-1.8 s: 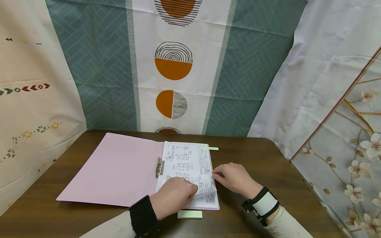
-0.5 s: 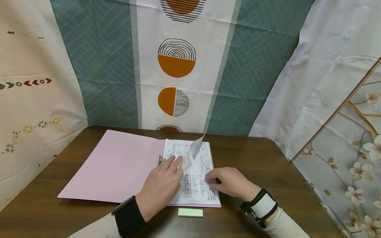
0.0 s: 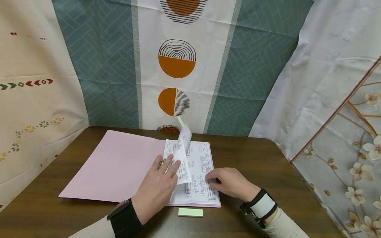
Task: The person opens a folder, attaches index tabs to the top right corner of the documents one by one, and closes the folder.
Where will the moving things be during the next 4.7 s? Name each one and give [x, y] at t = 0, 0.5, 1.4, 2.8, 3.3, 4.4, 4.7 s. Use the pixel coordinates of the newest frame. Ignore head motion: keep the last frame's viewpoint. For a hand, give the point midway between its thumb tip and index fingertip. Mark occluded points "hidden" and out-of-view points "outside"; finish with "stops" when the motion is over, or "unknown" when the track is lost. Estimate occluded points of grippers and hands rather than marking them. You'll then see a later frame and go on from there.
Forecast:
technical drawing sheet: [180, 155] [149, 156] [138, 163] [138, 164] stops
left hand: [167, 181] [161, 178] [165, 181] [169, 182] [177, 187] [186, 218] [185, 217]

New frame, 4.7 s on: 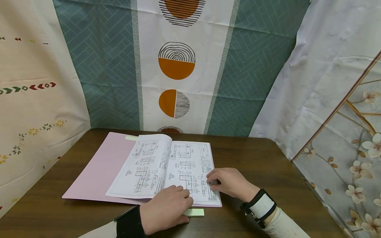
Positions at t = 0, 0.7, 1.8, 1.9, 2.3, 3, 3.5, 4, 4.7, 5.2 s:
pad of green index tabs: [193, 212] [195, 208] [193, 187] [192, 185] [188, 176] [187, 174] [187, 175] [187, 175] [188, 177] [189, 183]
left hand: [186, 217] [187, 210] [186, 189] [185, 187] [181, 180] [181, 179] [182, 179] [182, 179] [183, 180] [184, 185]
right hand: [208, 187] [208, 187] [207, 185] [207, 185] [201, 180] [189, 177] stops

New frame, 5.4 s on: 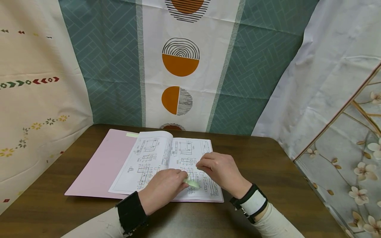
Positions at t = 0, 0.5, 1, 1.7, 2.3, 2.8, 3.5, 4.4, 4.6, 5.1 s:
pink folder with documents: [151, 166] [151, 166] [151, 166] [151, 166] [150, 164] [148, 159] [150, 160] stops
pad of green index tabs: [190, 182] [188, 179] [196, 198] [195, 206] [192, 201] [187, 193] [188, 199] stops
single green index tab: hidden [201, 163] [201, 161] [201, 161] [201, 162] [200, 162] [200, 163] [207, 151] [207, 148] [209, 139]
left hand: [185, 185] [184, 182] [191, 199] [188, 208] [185, 203] [182, 195] [181, 200] [173, 172] stops
right hand: [196, 170] [200, 165] [201, 163] [201, 163] [201, 164] [201, 164] [201, 165] [207, 153] [208, 148] [210, 139]

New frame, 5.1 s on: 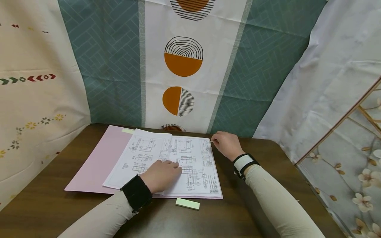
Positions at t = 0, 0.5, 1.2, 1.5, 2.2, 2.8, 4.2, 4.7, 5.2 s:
left hand: [175, 175] [172, 176] [173, 176] [173, 175] [174, 175] [182, 169] [207, 149] stops

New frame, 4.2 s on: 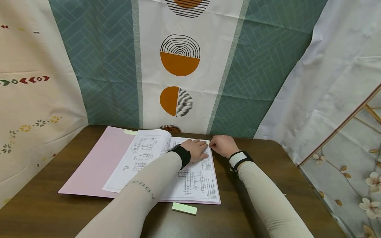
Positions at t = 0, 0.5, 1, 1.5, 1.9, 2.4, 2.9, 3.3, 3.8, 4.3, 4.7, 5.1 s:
technical drawing sheet: [192, 171] [192, 171] [192, 171] [192, 171] [192, 171] [192, 171] [192, 171] [192, 171] [190, 169] [189, 166] [190, 164] [188, 160]
left hand: [206, 151] [205, 148] [206, 149] [201, 151] [194, 166] [186, 185] [186, 198] [185, 198] [186, 195] [187, 191] [187, 188] [182, 184]
right hand: [209, 146] [209, 146] [209, 146] [210, 147] [210, 152] [212, 167] [212, 180] [213, 187] [214, 188] [217, 185] [211, 188] [208, 193]

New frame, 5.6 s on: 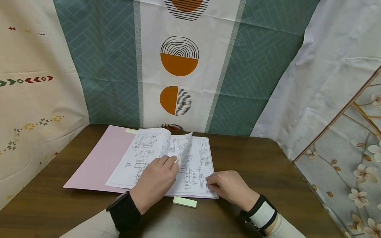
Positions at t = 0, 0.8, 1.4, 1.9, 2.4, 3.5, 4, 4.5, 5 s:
technical drawing sheet: [178, 151] [171, 145] [147, 157] [143, 157] stops
single green index tab: [189, 134] [179, 109] [134, 128] [132, 131] stops
left hand: [172, 168] [158, 165] [140, 183] [170, 179] [170, 177] [182, 192] [182, 202] [181, 204] [181, 205]

